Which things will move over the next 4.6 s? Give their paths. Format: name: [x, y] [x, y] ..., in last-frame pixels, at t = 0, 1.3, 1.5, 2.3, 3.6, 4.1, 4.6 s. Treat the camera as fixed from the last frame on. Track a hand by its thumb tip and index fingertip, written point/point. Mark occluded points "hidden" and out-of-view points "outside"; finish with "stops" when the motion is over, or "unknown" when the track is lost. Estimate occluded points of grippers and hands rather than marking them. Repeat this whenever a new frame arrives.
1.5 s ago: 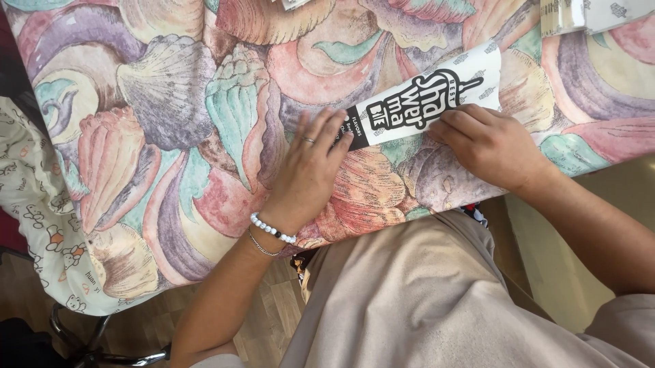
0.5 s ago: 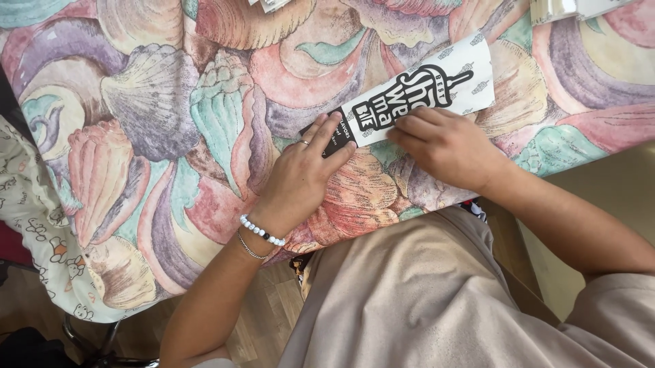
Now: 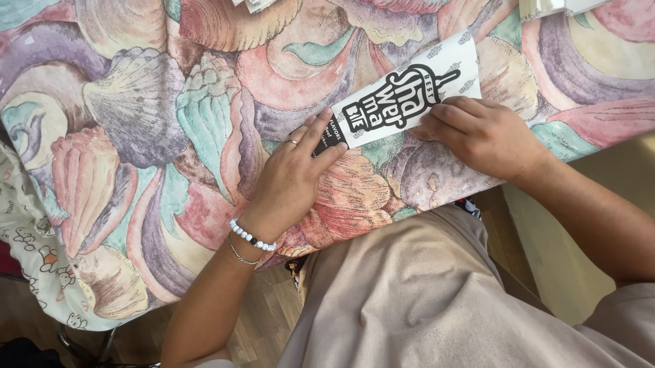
white and black printed shawarma paper wrapper: [397, 100] [404, 96] [406, 96] [386, 101] [403, 95] outside outside
left hand: [305, 165]/[341, 148] [319, 159]/[340, 152] [321, 155]/[339, 150] [321, 164]/[370, 130] [348, 124]/[335, 94] outside outside
right hand: [421, 136]/[426, 122] [343, 116]/[342, 103] [342, 108]/[360, 106] [443, 99]/[447, 118] [397, 74]/[396, 41] outside outside

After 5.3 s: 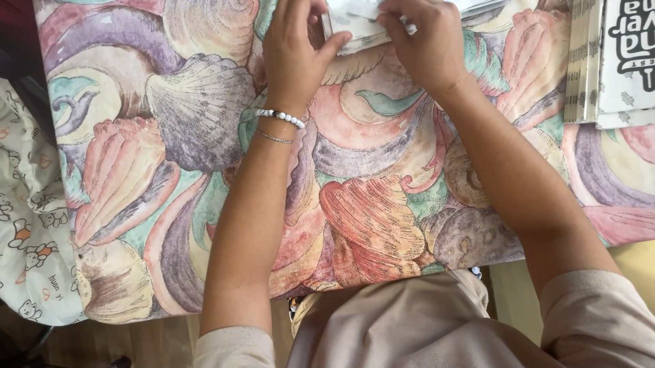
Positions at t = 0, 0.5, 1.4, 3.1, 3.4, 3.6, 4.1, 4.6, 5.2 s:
white and black printed shawarma paper wrapper: [368, 10] [355, 1] [355, 21] outside outside outside [361, 82] [356, 107] [375, 81]
left hand: [352, 35]/[321, 15] [352, 28]/[342, 29] [337, 19]/[338, 15] outside outside [208, 37]/[205, 33] [301, 125]/[293, 121] [282, 101]/[277, 107] [290, 105]/[288, 85]
right hand: [384, 13]/[384, 18] [349, 30]/[361, 32] [360, 24]/[362, 19] unknown

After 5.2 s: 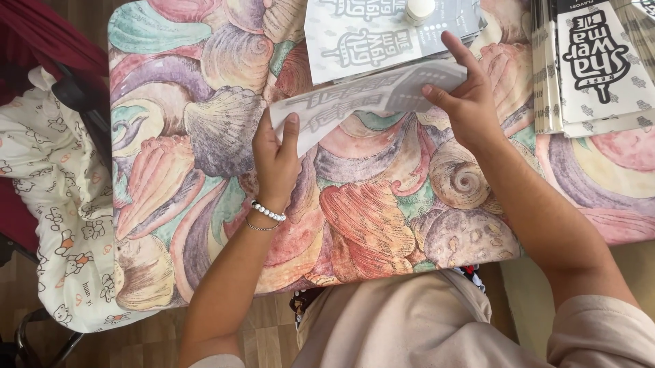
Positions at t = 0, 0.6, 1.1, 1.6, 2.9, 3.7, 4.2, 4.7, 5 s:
white and black printed shawarma paper wrapper: [360, 100] [358, 97] [356, 101] [361, 100] [358, 155] [375, 178] [372, 177] [370, 181] [370, 182]
left hand: [292, 117]/[292, 104] [289, 120]/[284, 105] [290, 125]/[287, 114] [291, 125]/[291, 115] [320, 189]/[321, 172] [317, 138]/[319, 137] [308, 138]/[312, 138] [309, 140]/[320, 144] [309, 141]/[318, 144]
right hand: [422, 94]/[443, 36] [421, 98]/[427, 65] [416, 108]/[432, 51] [418, 99]/[446, 46] [417, 94]/[416, 104] [367, 128]/[375, 128] [373, 130]/[368, 128] [368, 134]/[359, 136] [364, 135]/[348, 139]

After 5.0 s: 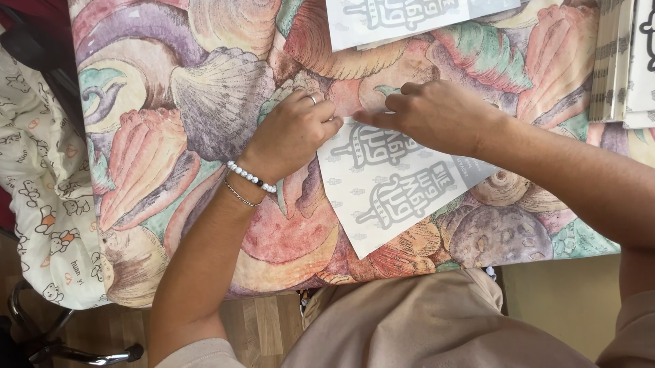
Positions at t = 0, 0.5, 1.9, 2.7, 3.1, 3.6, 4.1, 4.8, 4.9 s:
left hand: [328, 121]/[338, 125] [302, 122]/[301, 129] [349, 142]/[375, 114] [353, 139]/[386, 117] [354, 140]/[387, 114] [359, 141]/[388, 113] [376, 133]/[399, 109] [423, 129]/[433, 107] [422, 126]/[435, 106]
right hand: [398, 117]/[376, 121] [400, 115]/[369, 121] [463, 110]/[440, 112] [459, 117]/[436, 116] [470, 119]/[453, 116] [490, 104]/[475, 90] [465, 110]/[464, 109] [472, 112]/[455, 106] [471, 111]/[446, 103]

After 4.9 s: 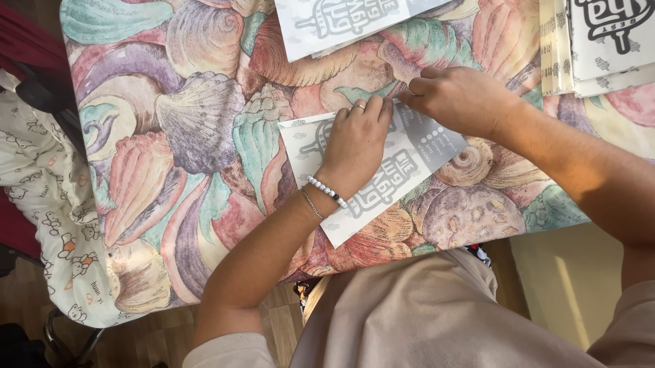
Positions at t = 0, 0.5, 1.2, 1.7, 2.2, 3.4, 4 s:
white and black printed shawarma paper wrapper: [377, 164] [377, 165] [376, 164] [371, 162] [367, 160] [373, 90] [451, 134]
left hand: [379, 122]/[388, 102] [381, 121]/[393, 101] [386, 123]/[392, 102] [330, 144]/[325, 116] [331, 143]/[334, 112] [330, 120]/[331, 105] [285, 143]/[297, 91]
right hand: [425, 102]/[402, 98] [422, 103]/[412, 106] [423, 94]/[407, 102] [409, 104]/[413, 109] [415, 107]/[415, 112] [422, 109]/[426, 84] [440, 95]/[444, 74]

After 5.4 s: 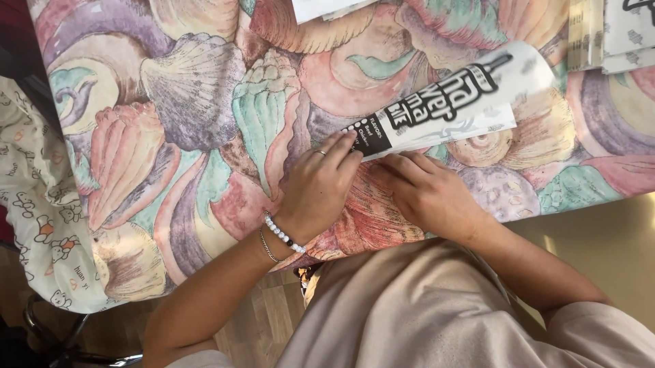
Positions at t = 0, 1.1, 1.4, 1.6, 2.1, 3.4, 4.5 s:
right hand: [394, 183]/[374, 169] [390, 156]/[386, 154] [391, 153]/[389, 151] [407, 153]/[404, 149] [400, 159]/[398, 154] [451, 144]/[449, 140] [474, 136]/[466, 132]

